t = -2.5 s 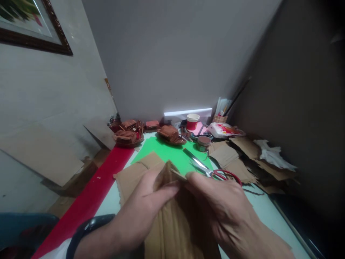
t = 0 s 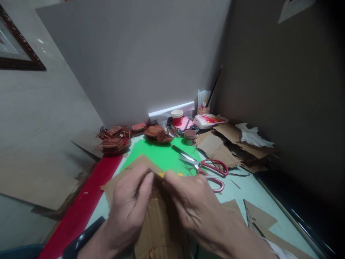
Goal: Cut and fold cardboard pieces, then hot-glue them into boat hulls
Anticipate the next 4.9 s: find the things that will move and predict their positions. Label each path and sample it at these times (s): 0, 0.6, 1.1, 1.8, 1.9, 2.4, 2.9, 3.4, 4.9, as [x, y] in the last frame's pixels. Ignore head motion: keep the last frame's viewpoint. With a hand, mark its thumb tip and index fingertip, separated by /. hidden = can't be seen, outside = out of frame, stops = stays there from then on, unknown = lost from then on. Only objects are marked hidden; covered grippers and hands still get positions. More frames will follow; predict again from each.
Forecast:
folded cardboard boat hull: [159, 222] [160, 223] [160, 227] [153, 224] [150, 222] [149, 219] [140, 219] [136, 220] [154, 239]
left hand: [150, 175]/[149, 193] [152, 173]/[161, 168] [150, 173]/[158, 181] [135, 162]/[144, 169] [134, 158]/[142, 167] [138, 157]/[144, 168] [132, 150]/[138, 163] [128, 153]/[133, 164] unknown
right hand: [171, 188]/[176, 199] [174, 192]/[174, 200] [172, 192]/[176, 201] [181, 162]/[188, 177] [181, 161]/[187, 178] [167, 170]/[170, 194] [171, 169]/[177, 182] [170, 175]/[175, 191] outside/[150, 211]

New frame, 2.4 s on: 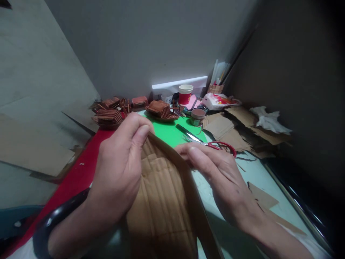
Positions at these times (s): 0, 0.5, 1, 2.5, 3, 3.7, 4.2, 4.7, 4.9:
folded cardboard boat hull: [163, 200] [151, 198] [148, 201] hidden hidden [170, 206] [165, 210] [154, 191] [136, 172]
left hand: [148, 127]/[156, 140] [140, 116]/[147, 134] [135, 118]/[141, 134] unknown
right hand: [187, 146]/[185, 173] [185, 145]/[191, 161] [183, 152]/[187, 170] unknown

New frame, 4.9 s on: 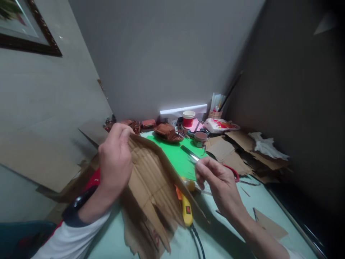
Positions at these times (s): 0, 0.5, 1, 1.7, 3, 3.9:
folded cardboard boat hull: [151, 189] [164, 209] [179, 217] [180, 223] [177, 219] [177, 219]
left hand: [127, 130]/[133, 136] [154, 144]/[155, 156] [171, 162]/[174, 167] [174, 169]/[176, 170] [175, 166]/[174, 168] [174, 165]/[172, 168]
right hand: [197, 162]/[200, 176] [196, 165]/[191, 182] [180, 183]/[174, 182] [183, 184]/[176, 192] [186, 177]/[190, 186] [185, 176]/[190, 188]

